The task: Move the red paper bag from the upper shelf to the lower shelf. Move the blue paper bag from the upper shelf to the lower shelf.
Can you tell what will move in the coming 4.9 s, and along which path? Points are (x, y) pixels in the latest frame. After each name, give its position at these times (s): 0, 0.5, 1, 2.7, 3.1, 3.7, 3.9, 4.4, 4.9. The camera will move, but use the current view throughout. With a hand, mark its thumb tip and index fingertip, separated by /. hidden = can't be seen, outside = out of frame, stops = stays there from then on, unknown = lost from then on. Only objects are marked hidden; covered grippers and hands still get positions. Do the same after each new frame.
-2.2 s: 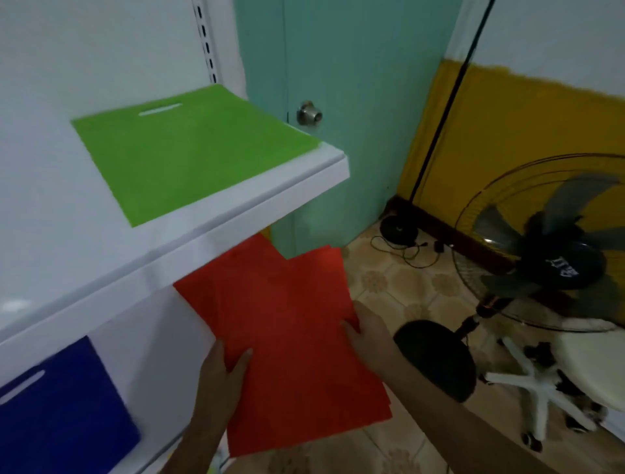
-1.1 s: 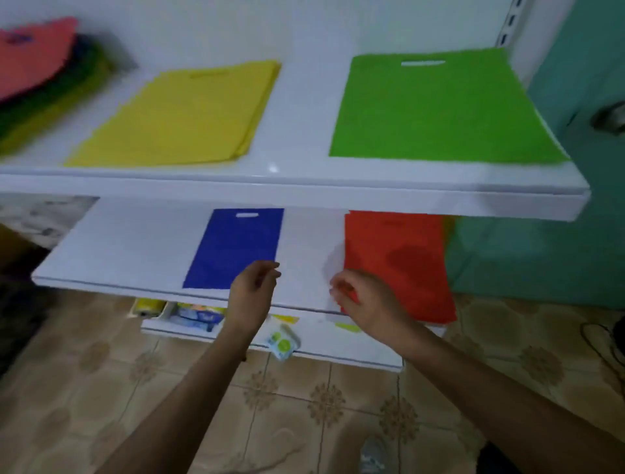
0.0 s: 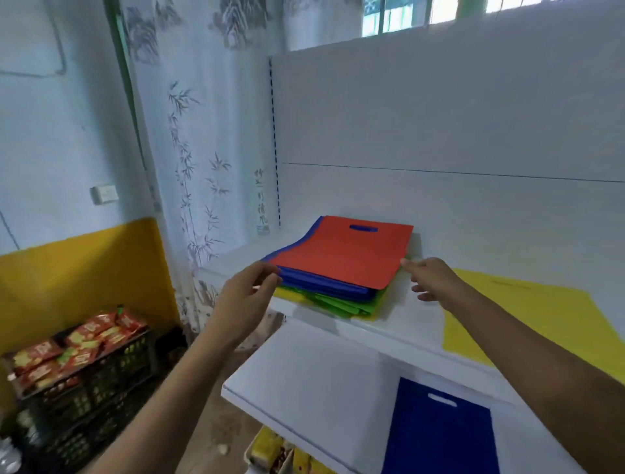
red bag: (347, 249) (363, 261) (385, 252) outside outside outside outside stops
bunch of blue bags: hidden hidden (322, 257) (322, 257) (322, 257) (322, 257) (322, 257) (322, 257) (340, 257)
left hand: (275, 274)/(285, 272) (322, 247)/(311, 255) (326, 239)/(328, 233) outside unknown
right hand: (400, 257)/(406, 272) (383, 256)/(392, 263) (394, 222)/(390, 216) outside unknown

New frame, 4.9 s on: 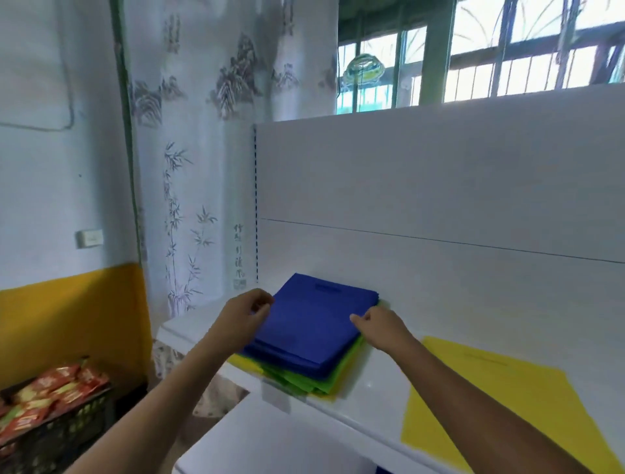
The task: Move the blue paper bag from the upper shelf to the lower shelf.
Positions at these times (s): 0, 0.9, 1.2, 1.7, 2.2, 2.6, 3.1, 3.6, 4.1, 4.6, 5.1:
bunch of blue bags: (311, 318) (336, 333) (335, 336) (373, 374) outside outside outside outside outside stops
bunch of blue bags: hidden hidden hidden (297, 313) (297, 313) (297, 313) (297, 313) (297, 313) (297, 313) (297, 313) (313, 323)
left hand: (266, 308)/(274, 305) (288, 302)/(285, 301) (291, 303)/(289, 295) (329, 305)/(332, 310) outside outside outside outside outside (217, 385)/(225, 380) (266, 305)/(253, 320)
right hand: (352, 314)/(370, 332) (352, 314)/(356, 312) (347, 299)/(345, 296) (427, 384)/(426, 370) unknown

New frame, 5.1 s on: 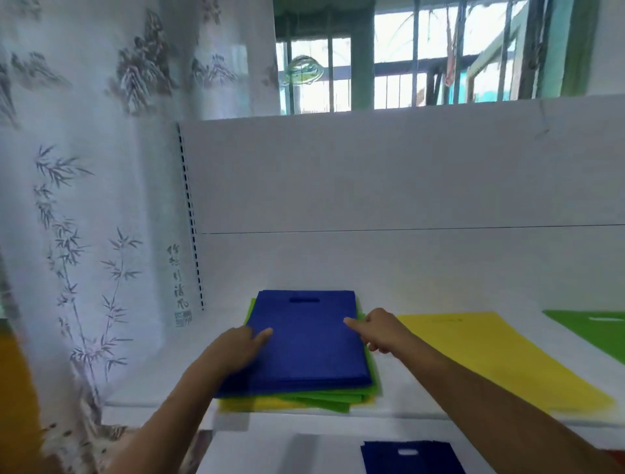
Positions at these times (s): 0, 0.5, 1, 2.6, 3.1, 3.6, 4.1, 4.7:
bunch of blue bags: (303, 334) (330, 334) (329, 336) outside outside outside outside outside
left hand: (269, 329)/(252, 351) (302, 336)/(294, 348) (290, 342)/(280, 342) outside (279, 459)/(280, 452) outside (272, 431)/(281, 436) (272, 333)/(257, 347)
right hand: (345, 320)/(364, 336) (362, 326)/(369, 332) (363, 333)/(372, 331) outside unknown

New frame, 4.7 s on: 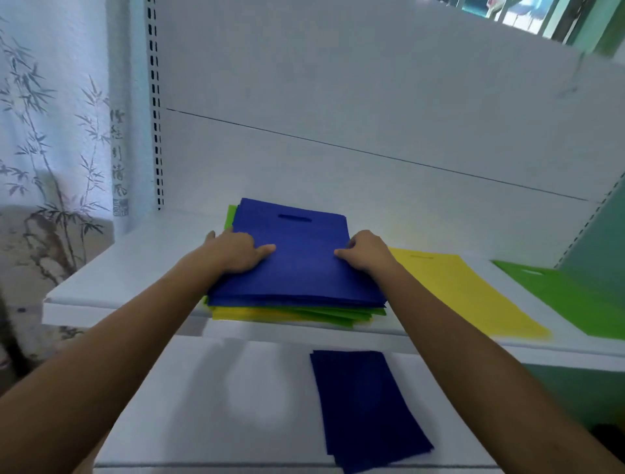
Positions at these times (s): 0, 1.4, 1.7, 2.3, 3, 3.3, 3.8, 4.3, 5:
bunch of blue bags: (295, 252) (470, 319) (521, 429) (394, 439) (376, 406) stops
bunch of blue bags: hidden (275, 243) (275, 243) (275, 243) (275, 243) (275, 243) (293, 256) (315, 256) (364, 275)
left hand: (271, 243)/(246, 256) (426, 302)/(430, 297) (493, 402)/(498, 394) (375, 433)/(369, 433) (340, 422)/(356, 410) (346, 385)/(333, 379) (276, 249)/(247, 268) (300, 253)/(271, 268) (331, 242)/(339, 240)
right hand: (334, 253)/(348, 259) (561, 288)/(545, 297) (605, 442)/(596, 425) (434, 443)/(430, 428) (417, 425)/(408, 411) (442, 392)/(438, 398) (357, 256)/(360, 268) (351, 246)/(357, 249) (424, 251)/(420, 243)

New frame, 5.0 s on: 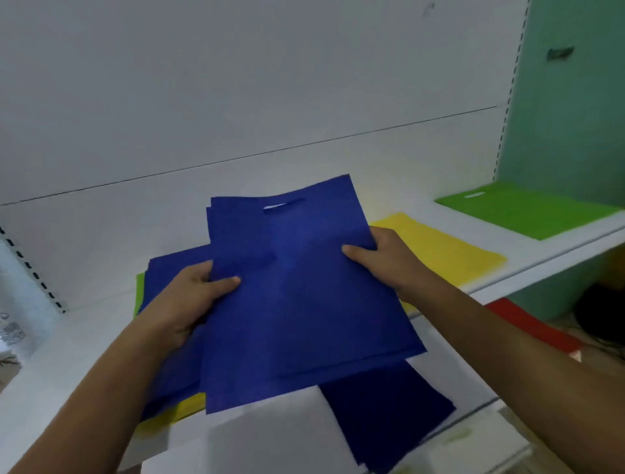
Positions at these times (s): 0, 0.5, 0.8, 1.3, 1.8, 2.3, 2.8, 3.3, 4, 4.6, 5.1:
bunch of blue bags: (298, 293) (500, 301) outside (487, 395) (386, 394) (382, 390) stops
bunch of blue bags: hidden hidden hidden hidden hidden (215, 287) (215, 287) (226, 297) (268, 301) (287, 274) (335, 275)
left hand: (240, 281)/(250, 274) (458, 269)/(465, 258) (587, 374)/(591, 367) (455, 402)/(451, 395) (360, 398)/(339, 376) (325, 421)/(329, 403) (278, 398)/(297, 402) (181, 310)/(167, 335) (220, 312)/(202, 306) (221, 268)/(222, 269) (295, 253)/(296, 274)
right hand: (343, 244)/(336, 236) (568, 267)/(571, 254) outside (527, 397)/(526, 386) (417, 369)/(415, 360) (413, 379)/(407, 365) (302, 341)/(289, 347) (281, 264)/(306, 277) (297, 264)/(303, 270) (322, 232)/(317, 229) (418, 250)/(413, 244)

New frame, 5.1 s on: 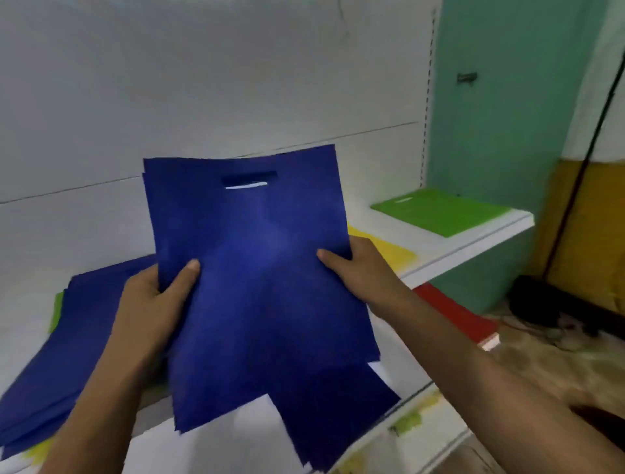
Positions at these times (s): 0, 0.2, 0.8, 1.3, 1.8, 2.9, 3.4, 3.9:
bunch of blue bags: (259, 279) (336, 274) (507, 429) (373, 382) (317, 403) (332, 390) (329, 394) (322, 388)
left hand: (197, 258)/(203, 278) (301, 283)/(299, 276) (466, 389)/(467, 392) (360, 382)/(359, 390) (301, 407)/(282, 405) (292, 388)/(282, 375) (295, 405)/(280, 397) (292, 416)/(291, 396)
right hand: (320, 249)/(313, 244) (408, 258)/(403, 254) (565, 421)/(559, 419) (417, 372)/(413, 364) (351, 372)/(352, 357) (363, 381)/(358, 364) (355, 361)/(351, 358) (351, 376)/(339, 370)

